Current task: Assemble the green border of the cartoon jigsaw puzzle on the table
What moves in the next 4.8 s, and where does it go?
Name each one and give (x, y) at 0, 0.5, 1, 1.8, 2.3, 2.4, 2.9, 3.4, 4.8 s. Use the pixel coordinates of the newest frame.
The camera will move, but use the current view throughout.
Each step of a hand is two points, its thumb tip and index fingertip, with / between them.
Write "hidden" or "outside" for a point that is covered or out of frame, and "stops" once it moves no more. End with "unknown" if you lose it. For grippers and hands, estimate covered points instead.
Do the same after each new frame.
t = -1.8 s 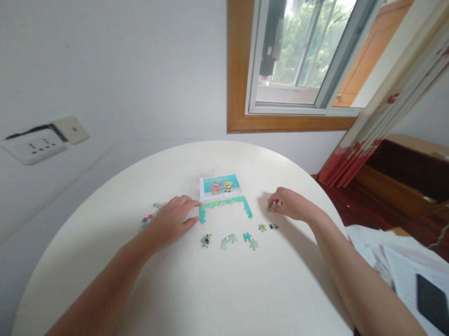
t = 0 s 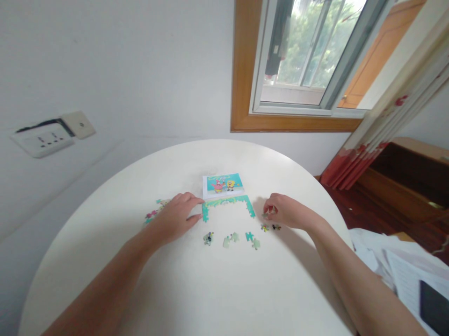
pale green puzzle piece: (265, 216) (256, 221) (254, 220) (255, 220) (255, 222) (255, 222) (255, 222) hidden (255, 222)
pale green puzzle piece: (227, 242) (227, 242) (227, 242) (227, 242) (227, 242) (227, 242) (227, 242) (226, 242) (217, 239)
left hand: (199, 214)/(204, 204) (199, 214)/(204, 205) (199, 213)/(204, 204) (200, 214)/(204, 204) (199, 214)/(203, 204) (199, 214)/(204, 204) (200, 214)/(204, 205) (200, 215)/(205, 205) (219, 230)/(224, 224)
right hand: (271, 216)/(266, 215) (265, 222)/(257, 222) (260, 222)/(252, 220) (262, 221)/(254, 220) (262, 219)/(255, 222) (262, 218)/(255, 223) (264, 218)/(259, 224) (229, 247)/(230, 236) (267, 195)/(260, 194)

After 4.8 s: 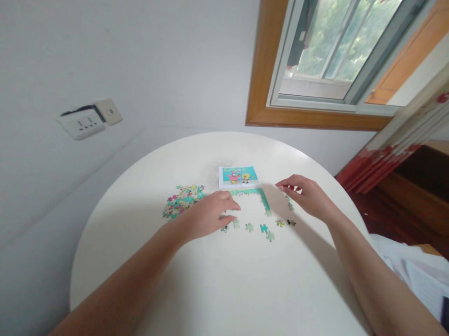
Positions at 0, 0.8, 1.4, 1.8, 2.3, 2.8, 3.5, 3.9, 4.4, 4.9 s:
pale green puzzle piece: (236, 224) (236, 224) (236, 224) (236, 224) (236, 224) (236, 224) (236, 224) (236, 224) (228, 223) (225, 221)
teal puzzle piece: (264, 228) (263, 227) (259, 217) (238, 214) (222, 217) (222, 213) stops
left hand: (235, 217)/(240, 213) (232, 217)/(236, 217) (214, 199)/(217, 199) (216, 205)/(221, 203) (217, 207)/(223, 206) (216, 206)/(224, 205) (218, 208)/(223, 204) (218, 209)/(223, 204) (222, 221)/(223, 204) (220, 226)/(223, 205)
right hand: (285, 188)/(277, 188) (268, 229)/(266, 227) (266, 216)/(261, 216) (245, 217)/(241, 213) (227, 219)/(225, 215) (227, 215)/(224, 216) (249, 198)/(237, 198) (244, 228)/(235, 224) (236, 226)/(232, 222) (229, 223)/(227, 219)

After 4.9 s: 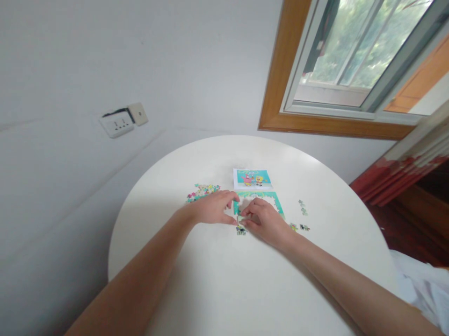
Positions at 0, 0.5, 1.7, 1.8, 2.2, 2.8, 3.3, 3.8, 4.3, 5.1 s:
left hand: (235, 224)/(238, 205) (232, 208)/(239, 204) (233, 210)/(236, 201) (232, 216)/(234, 201) (232, 219)/(235, 203) (238, 216)/(237, 190) (238, 222)/(239, 191) (237, 220)/(238, 193) (237, 208)/(238, 189) (235, 221)/(241, 216)
right hand: (244, 222)/(242, 218) (240, 221)/(238, 217) (292, 212)/(282, 205) (292, 215)/(282, 207) (290, 216)/(283, 211) (290, 217)/(281, 211) (290, 217)/(281, 210) (288, 217)/(280, 210) (310, 204)/(303, 204) (309, 202)/(303, 200)

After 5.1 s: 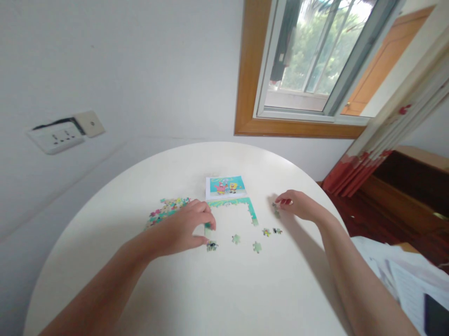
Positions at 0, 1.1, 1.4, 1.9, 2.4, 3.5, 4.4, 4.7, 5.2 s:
pale green puzzle piece: (277, 215) (277, 215) (278, 214) (269, 210) (242, 221) (249, 221) stops
left hand: (205, 238)/(212, 232) (206, 211)/(210, 210) (206, 211)/(210, 210) (207, 213)/(212, 212) (235, 226)/(239, 224) (245, 218)/(243, 222) (248, 222)/(248, 217) (221, 204)/(220, 202) (207, 239)/(209, 235)
right hand: (283, 206)/(277, 204) (273, 200)/(268, 200) (282, 213)/(278, 210) (273, 215)/(268, 212) (247, 220)/(244, 220) (262, 218)/(256, 221) (262, 220)/(255, 221) (264, 218)/(258, 221) (247, 239)/(236, 237)

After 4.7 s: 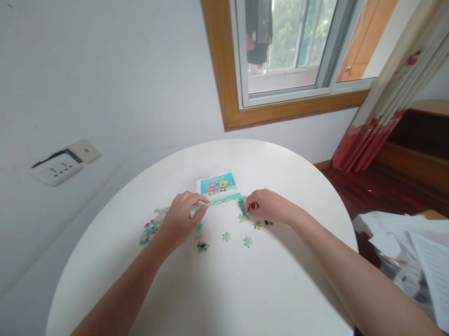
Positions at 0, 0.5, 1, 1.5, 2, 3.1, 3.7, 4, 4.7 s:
pale green puzzle piece: (227, 236) (226, 238) (226, 236) (217, 243) (222, 237) stops
green and black puzzle piece: (203, 246) (203, 246) (203, 249) (209, 250) (220, 246) stops
yellow and green puzzle piece: (257, 226) hidden hidden hidden hidden (257, 226) (240, 222) (221, 219) (219, 223)
left hand: (207, 205)/(208, 203) (196, 242)/(199, 237) (198, 250)/(203, 244) (202, 249)/(207, 244) (209, 253)/(210, 247) (221, 232)/(223, 231) (213, 222)/(220, 221) (217, 225)/(218, 225) (214, 223)/(216, 226)
right hand: (254, 212)/(248, 215) (236, 236)/(226, 235) (231, 236)/(230, 232) (217, 252)/(216, 245) (231, 235)/(223, 235) (264, 226)/(260, 223) (246, 223)/(245, 224) (223, 218)/(228, 216) (220, 218)/(227, 226)

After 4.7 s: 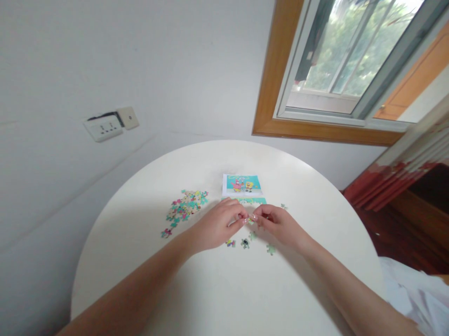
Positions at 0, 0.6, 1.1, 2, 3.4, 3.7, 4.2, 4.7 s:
yellow and pink puzzle piece: (231, 244) (234, 245) (241, 233) (244, 222) stops
left hand: (245, 219)/(245, 222) (232, 244)/(235, 244) (239, 237)/(238, 227) (242, 227)/(242, 221) (243, 227)/(241, 223) (242, 226)/(241, 223) (243, 226)/(241, 222) (241, 219)/(241, 222)
right hand: (252, 215)/(255, 225) (257, 212)/(258, 220) (259, 211)/(259, 218) (253, 218)/(253, 223) (255, 226)/(251, 222) (254, 228)/(251, 225) (256, 224)/(252, 225) (255, 218)/(247, 222)

